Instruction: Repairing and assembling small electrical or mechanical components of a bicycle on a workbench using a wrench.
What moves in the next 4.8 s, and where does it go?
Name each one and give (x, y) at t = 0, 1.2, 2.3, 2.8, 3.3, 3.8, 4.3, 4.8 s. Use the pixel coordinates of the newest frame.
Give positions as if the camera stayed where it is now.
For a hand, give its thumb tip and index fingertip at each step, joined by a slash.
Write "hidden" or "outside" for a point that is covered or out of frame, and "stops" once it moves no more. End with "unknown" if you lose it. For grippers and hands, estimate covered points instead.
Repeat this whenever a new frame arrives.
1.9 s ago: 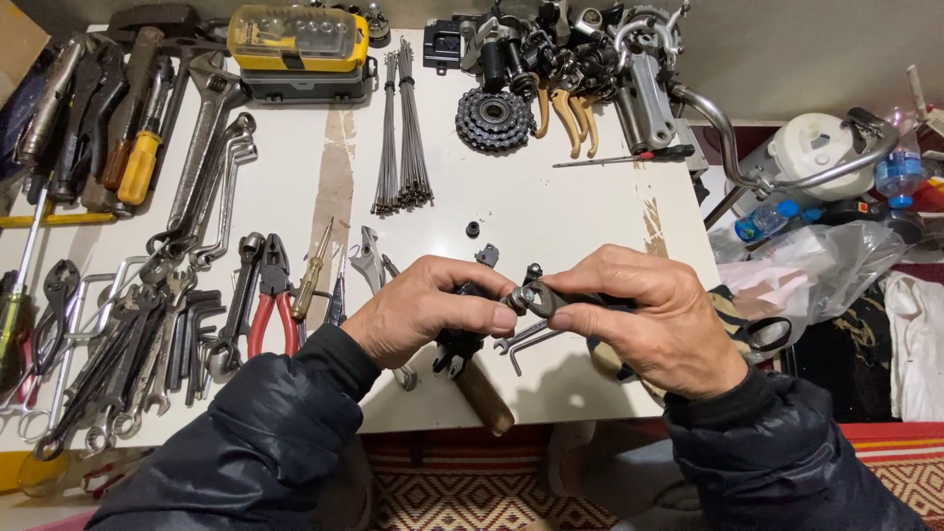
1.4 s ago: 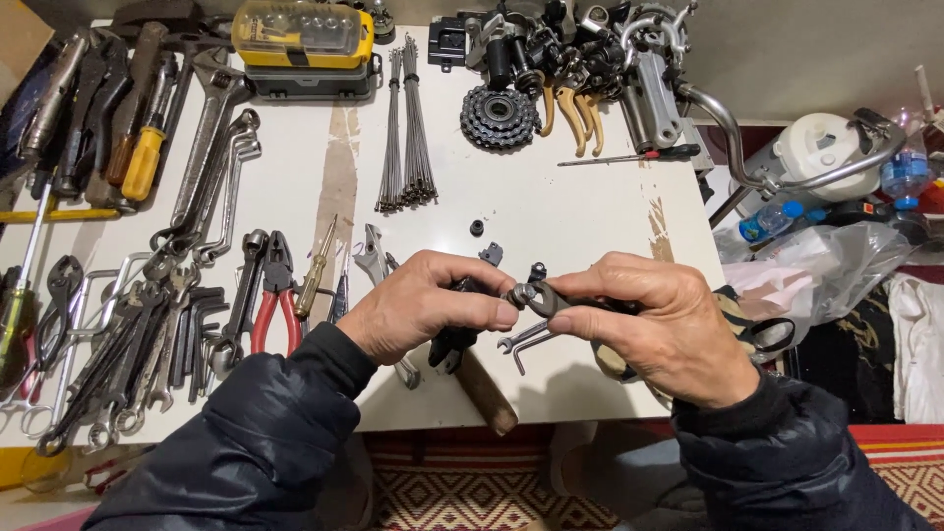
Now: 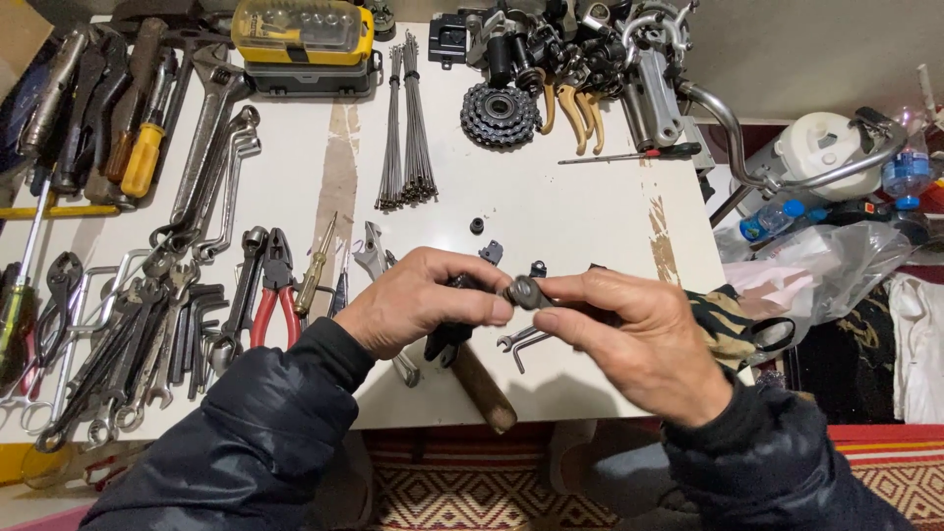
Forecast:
dark open-end wrench: (568, 307) (568, 299) (586, 271) (579, 298) (573, 304) (538, 297) (535, 274) (516, 296)
black bicycle component with silver nut: (459, 307) (463, 310) (457, 294) (463, 312) (462, 307) (462, 270) (421, 298) (418, 322)
left hand: (509, 312)/(518, 305) (517, 321)/(523, 312) (508, 291)/(510, 276) (514, 315)/(523, 309) (519, 312)/(520, 309) (503, 276)/(500, 262) (466, 298)/(473, 291) (470, 324)/(477, 308)
right hand: (539, 320)/(530, 290) (562, 308)/(547, 294) (585, 272)/(582, 275) (559, 319)/(552, 287) (548, 320)/(545, 299) (521, 308)/(537, 298) (523, 283)/(508, 269) (510, 305)/(496, 291)

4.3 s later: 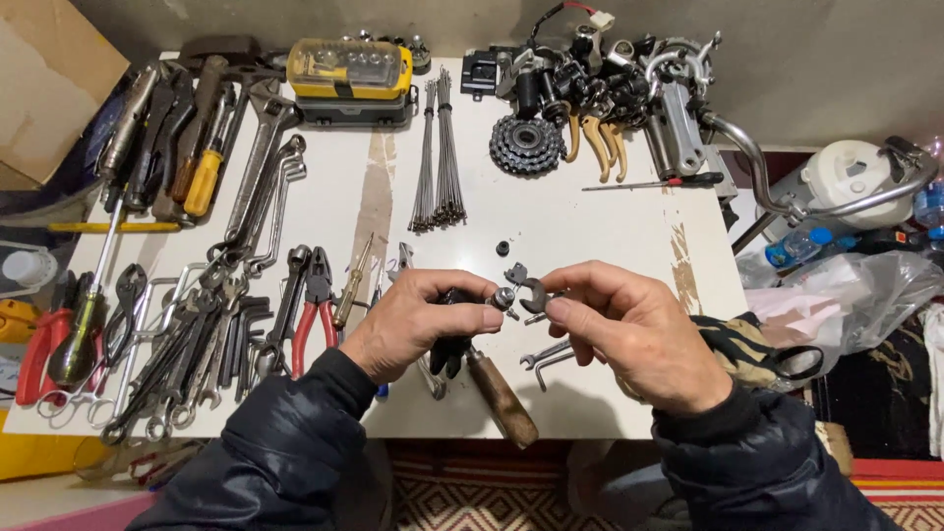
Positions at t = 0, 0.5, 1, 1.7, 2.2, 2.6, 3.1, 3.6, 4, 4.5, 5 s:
dark open-end wrench: (561, 298) (543, 318) (561, 308) (549, 294) (571, 286) (546, 275) (564, 272) (562, 281) (540, 275) (553, 258) (557, 283)
black bicycle component with silver nut: (456, 317) (452, 338) (463, 325) (467, 306) (459, 263) (462, 283) (464, 311) (474, 329) (471, 267) (467, 262) (467, 293)
left hand: (497, 318)/(503, 312) (501, 342)/(507, 328) (510, 340)/(519, 323) (513, 316)/(520, 297) (502, 267)/(502, 251) (500, 272)/(514, 267) (502, 291)/(512, 293) (509, 310)/(522, 319) (511, 270)/(511, 259) (506, 265)/(507, 247) (512, 304)/(518, 291)
right hand: (550, 306)/(536, 293) (538, 326)/(525, 313) (544, 321)/(533, 313) (545, 305)/(537, 313) (571, 257)/(561, 264) (546, 290)/(535, 267) (550, 283)/(537, 264) (550, 294)/(529, 271) (533, 284)/(537, 286) (557, 266)/(536, 257) (551, 283)/(533, 276)

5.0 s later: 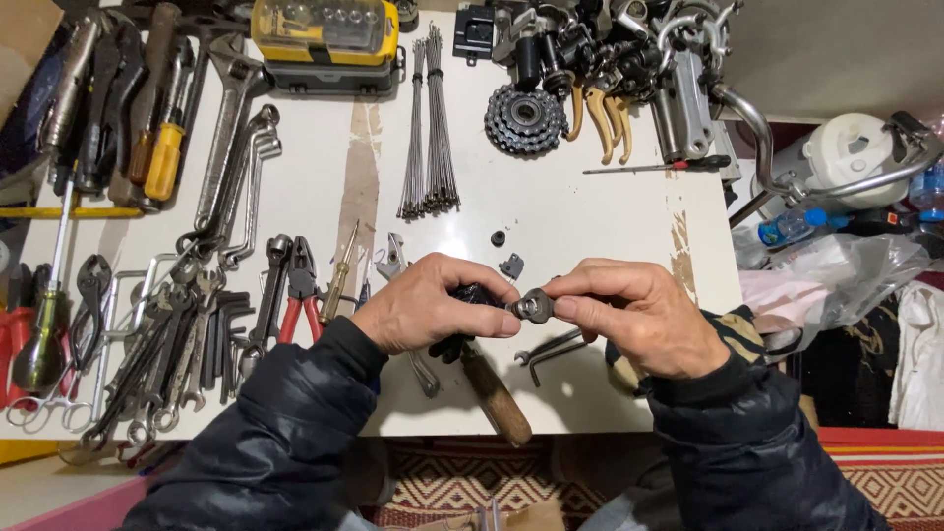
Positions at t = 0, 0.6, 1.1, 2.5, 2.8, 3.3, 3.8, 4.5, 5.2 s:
dark open-end wrench: (563, 301) (541, 344) (561, 269) (564, 261) (553, 282) (557, 282) (558, 305) (547, 339) (565, 279)
black bicycle component with silver nut: (466, 307) (468, 276) (456, 288) (461, 268) (466, 279) (471, 279) (473, 276) (476, 277) (472, 290)
left hand: (514, 322)/(520, 304) (508, 285)/(510, 258) (501, 281)/(506, 265) (506, 272)/(504, 258) (511, 289)/(514, 266) (520, 293)/(519, 261) (516, 285)/(515, 257) (519, 281)/(519, 257) (517, 286)/(522, 265)
right hand: (556, 300)/(538, 291) (528, 298)/(518, 317) (557, 278)/(562, 247) (569, 280)/(561, 259) (558, 288)/(539, 278) (556, 284)/(540, 280) (546, 278)/(531, 286) (539, 280)/(523, 307) (552, 292)/(556, 263)

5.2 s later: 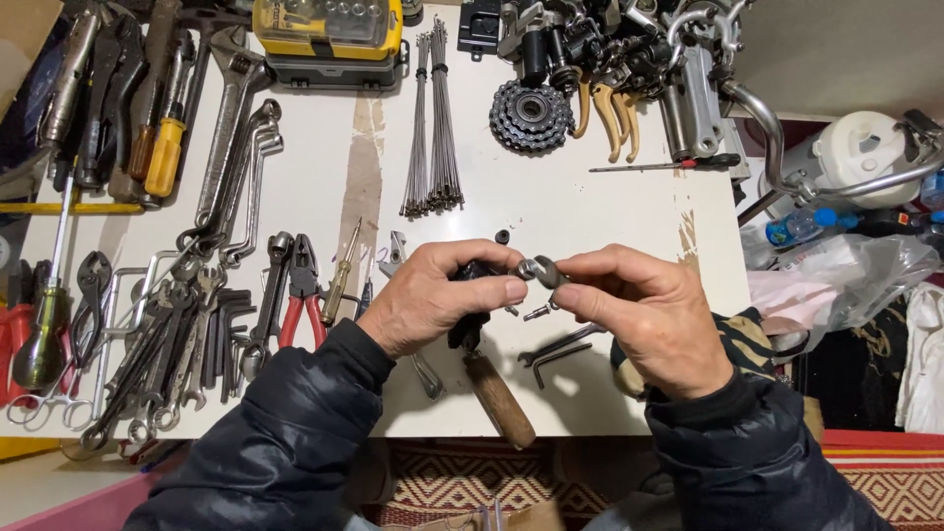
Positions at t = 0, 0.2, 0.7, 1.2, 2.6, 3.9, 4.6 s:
dark open-end wrench: (569, 280) (575, 288) (548, 306) (566, 277) (582, 271) (552, 310) (564, 295)
left hand: (520, 286)/(525, 265) (524, 297)/(530, 278) (520, 278)/(525, 258) (516, 289)/(522, 265) (507, 282)/(514, 264) (517, 284)/(522, 259) (524, 308)/(531, 285)
right hand: (556, 293)/(560, 264) (552, 294)/(556, 269) (529, 315)/(537, 293) (580, 275)/(558, 271) (582, 281)/(573, 257) (535, 325)/(543, 290) (568, 298)/(549, 288)

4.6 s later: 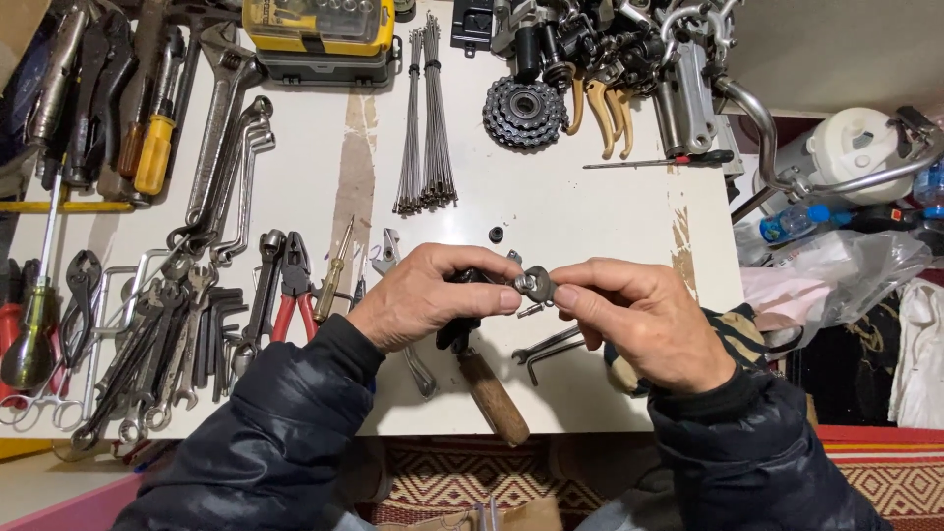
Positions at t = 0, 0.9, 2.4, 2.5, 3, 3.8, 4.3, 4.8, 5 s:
dark open-end wrench: (558, 291) (562, 340) (555, 297) (550, 300) (559, 286) (571, 311) (563, 305) (568, 339) (589, 312)
black bicycle component with silver nut: (465, 295) (467, 288) (467, 292) (469, 282) (464, 290) (468, 320) (468, 309) (471, 273) (465, 284)
left hand: (518, 304)/(525, 282) (516, 296)/(525, 272) (517, 292)/(528, 277) (516, 286)/(522, 268) (516, 289)/(521, 269) (520, 338)/(528, 315) (522, 321)/(530, 297) (521, 285)/(523, 257) (514, 283)/(520, 261)
right hand: (562, 294)/(543, 284) (542, 290)/(530, 314) (544, 312)/(541, 292) (536, 318)/(546, 292) (570, 290)/(545, 277) (552, 315)/(535, 303) (551, 309)/(541, 309) (551, 283)/(541, 305) (584, 275)/(580, 282)

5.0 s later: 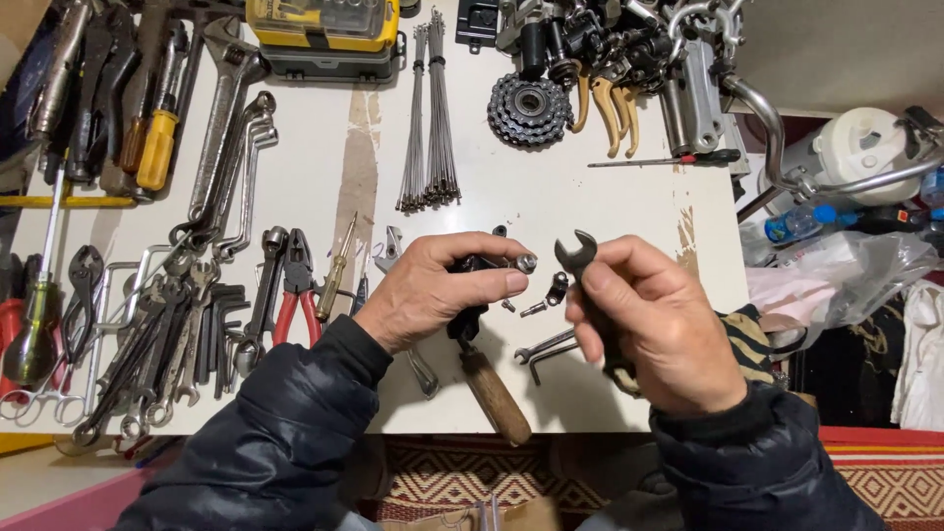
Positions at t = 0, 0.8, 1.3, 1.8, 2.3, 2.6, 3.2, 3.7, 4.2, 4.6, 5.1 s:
dark open-end wrench: (596, 313) (581, 293) (575, 295) (565, 288) (569, 294) (574, 319) (562, 345) (589, 272) (585, 301) (564, 302) (574, 274)
black bicycle component with silver nut: (470, 283) (473, 315) (473, 300) (472, 268) (472, 298) (473, 322) (478, 282) (472, 295) (475, 323) (472, 292) (477, 270)
left hand: (521, 282)/(527, 260) (521, 305)/(536, 291) (527, 305)/(533, 287) (519, 276)/(524, 256) (527, 306)/(538, 280) (530, 340)/(544, 315) (528, 295)/(532, 268) (519, 277)/(528, 256) (524, 308)/(539, 295) (527, 294)/(534, 272) (522, 277)/(524, 252)
right hand: (592, 274)/(587, 282) (566, 310)/(556, 281) (562, 312)/(554, 288) (560, 311)/(557, 283) (570, 300)/(555, 292) (562, 328)/(548, 320) (544, 296)/(533, 317) (594, 282)/(587, 262) (561, 313)/(553, 283) (555, 312)/(548, 288) (579, 284)/(557, 272)

